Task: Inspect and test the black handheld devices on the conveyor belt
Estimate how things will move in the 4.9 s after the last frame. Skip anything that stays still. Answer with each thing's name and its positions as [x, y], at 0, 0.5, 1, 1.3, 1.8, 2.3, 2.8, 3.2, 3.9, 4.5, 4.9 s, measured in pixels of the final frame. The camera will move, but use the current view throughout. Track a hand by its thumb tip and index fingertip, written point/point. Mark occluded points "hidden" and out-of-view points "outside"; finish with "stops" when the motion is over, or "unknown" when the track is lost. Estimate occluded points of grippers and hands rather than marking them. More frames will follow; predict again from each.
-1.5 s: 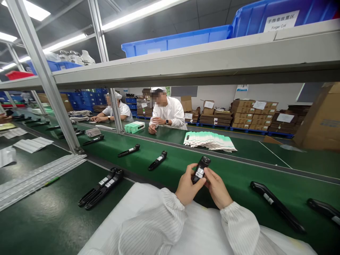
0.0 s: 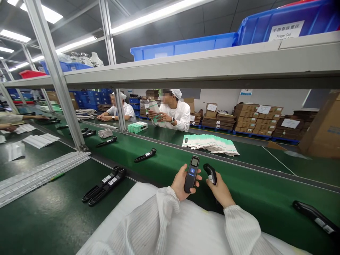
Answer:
black handheld thermometer: [211, 175] [242, 188] [318, 219] stops
black handheld thermometer: [191, 174] [200, 168] [204, 177] [202, 181] [204, 178] [279, 210] stops
black handheld thermometer: [146, 156] [146, 156] [146, 156] [146, 156] [146, 156] [175, 163] [185, 172] [190, 174] [202, 175] [200, 182] [199, 181]
left hand: [188, 164]/[200, 171] [201, 178]/[197, 168] [188, 165]/[192, 168] [184, 163]/[188, 169] [193, 170]/[197, 178] [174, 170]/[174, 160] [185, 168]/[192, 169] [191, 168]/[201, 172] [198, 171]/[197, 166] [185, 164]/[190, 169] [201, 174]/[199, 172]
right hand: [207, 178]/[208, 173] [208, 173]/[202, 170] [208, 171]/[203, 171] [207, 171]/[200, 173] [206, 184]/[205, 175] [199, 184]/[195, 179] [199, 180]/[197, 176] [202, 175]/[200, 174] [207, 170]/[201, 170] [206, 172]/[199, 174] [207, 172]/[199, 172]

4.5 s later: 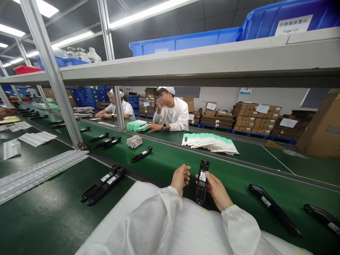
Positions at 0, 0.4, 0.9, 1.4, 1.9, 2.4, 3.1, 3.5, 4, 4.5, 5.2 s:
black handheld thermometer: [202, 182] [202, 181] [205, 184] [212, 180] [294, 212] stops
black handheld thermometer: [142, 154] [142, 154] [142, 154] [142, 154] [165, 160] [184, 168] [206, 165] [210, 177] [207, 182] [211, 177] [234, 195]
black handheld thermometer: [112, 142] [112, 142] [112, 142] [112, 142] [112, 142] [112, 142] [112, 142] [112, 142] [112, 142] [112, 142] [160, 159]
left hand: [186, 163]/[190, 168] [201, 173]/[199, 171] [200, 174]/[200, 173] [198, 177]/[199, 179] [166, 167]/[166, 161] [183, 162]/[192, 165] [201, 176]/[197, 164] [191, 166]/[194, 165] [183, 165]/[188, 167] [190, 171]/[192, 171] [165, 164]/[164, 158]
right hand: [206, 171]/[200, 173] [208, 171]/[199, 171] [209, 170]/[201, 174] [215, 181]/[214, 173] [198, 185]/[194, 185] [201, 176]/[198, 177] [210, 168]/[200, 166] [208, 170]/[201, 171] [208, 171]/[202, 174] [214, 181]/[212, 172] [198, 185]/[194, 185]

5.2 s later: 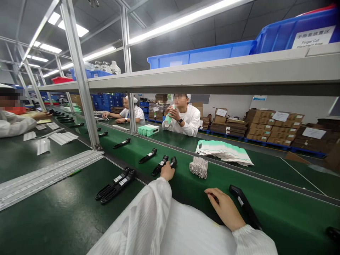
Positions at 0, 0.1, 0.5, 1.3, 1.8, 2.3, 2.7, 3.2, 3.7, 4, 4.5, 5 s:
black handheld thermometer: [172, 164] [178, 168] [200, 176] [224, 186] [221, 187] [220, 183] [239, 193] [275, 212] outside stops
black handheld thermometer: [160, 166] [160, 166] [160, 166] [160, 166] [191, 174] [204, 180] [211, 172] [218, 185] [216, 190] [218, 192] hidden hidden
black handheld thermometer: [148, 156] [148, 156] [148, 156] [148, 156] [148, 156] [148, 156] [148, 156] [148, 156] [194, 174] [199, 177] [210, 172] [221, 183]
left hand: [174, 169]/[173, 163] [177, 168]/[178, 165] [194, 168]/[203, 171] [206, 176]/[205, 168] [188, 173]/[188, 176] [198, 169]/[208, 177] [211, 182]/[207, 173] [200, 176]/[197, 165] [190, 175]/[194, 173] [195, 170]/[203, 175] [209, 180]/[205, 174] [204, 173]/[205, 172]
right hand: [209, 194]/[204, 194] [209, 193]/[205, 193] [212, 185]/[209, 183] [219, 178]/[212, 177] [219, 180]/[212, 178] [215, 187]/[215, 186] [218, 182]/[214, 177] [220, 179]/[212, 178] [218, 180]/[210, 182] [213, 188]/[212, 189] [218, 182]/[213, 177] [219, 179]/[212, 178]

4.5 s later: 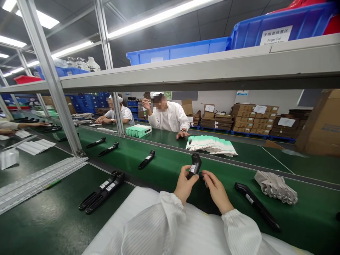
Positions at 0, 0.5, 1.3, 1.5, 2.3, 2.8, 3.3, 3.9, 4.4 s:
black handheld thermometer: hidden hidden [240, 201] [240, 201] [249, 190] [283, 212] stops
black handheld thermometer: [194, 167] [200, 178] [201, 180] [202, 180] [299, 213] stops
black handheld thermometer: [147, 159] [147, 159] [147, 159] [147, 159] [176, 165] [186, 172] [197, 166] [204, 178] [204, 184]
left hand: [197, 175]/[193, 169] [192, 169]/[193, 168] [181, 165]/[186, 170] [183, 166]/[186, 170] [176, 171]/[177, 166] [185, 165]/[195, 168] [200, 176]/[195, 165] [183, 165]/[190, 169] [183, 166]/[188, 170]
right hand: [205, 175]/[201, 172] [206, 173]/[200, 172] [201, 184]/[201, 178] [204, 183]/[204, 175] [244, 182]/[247, 177] [203, 175]/[201, 174] [211, 170]/[201, 169] [207, 172]/[201, 173] [207, 174]/[201, 179]

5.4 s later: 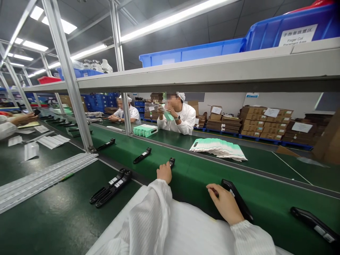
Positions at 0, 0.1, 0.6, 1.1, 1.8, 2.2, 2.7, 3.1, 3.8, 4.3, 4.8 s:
black handheld thermometer: [171, 164] [175, 165] [201, 176] [215, 173] [216, 186] [219, 185] [237, 198] stops
black handheld thermometer: [142, 156] [142, 156] [142, 156] [142, 156] [142, 156] [142, 156] [176, 163] [188, 171] [209, 171] [219, 177] [218, 186]
left hand: [172, 172]/[171, 163] [176, 171]/[175, 164] [194, 168]/[205, 172] [212, 183]/[207, 168] [190, 168]/[192, 170] [200, 177]/[201, 179] [178, 173]/[179, 163] [185, 171]/[188, 169] [204, 176]/[205, 171] [207, 177]/[205, 168] [190, 169]/[194, 172]
right hand: [209, 190]/[206, 189] [209, 188]/[206, 188] [213, 179]/[210, 179] [220, 174]/[209, 172] [217, 176]/[210, 178] [218, 189]/[217, 183] [208, 188]/[205, 184] [208, 185]/[205, 184] [215, 177]/[209, 176] [217, 176]/[209, 174] [218, 175]/[209, 177]

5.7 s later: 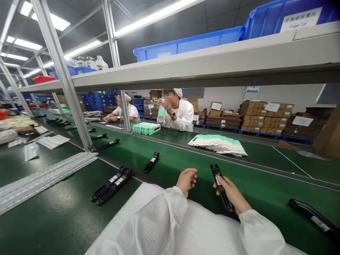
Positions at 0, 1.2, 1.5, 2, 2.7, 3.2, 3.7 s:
black handheld thermometer: [221, 187] [255, 198] stops
black handheld thermometer: [152, 162] [183, 167] [194, 171] [214, 167] [223, 177] [231, 181] [224, 179]
left hand: [195, 173]/[196, 171] [183, 163]/[190, 164] [191, 163]/[199, 163] [209, 177]/[203, 163] [186, 164]/[193, 168] [191, 166]/[194, 169] [195, 170]/[196, 170]
right hand: [217, 176]/[216, 181] [211, 177]/[208, 177] [213, 174]/[211, 173] [216, 170]/[206, 167] [217, 171]/[208, 169] [223, 169]/[211, 178] [222, 182]/[222, 179]

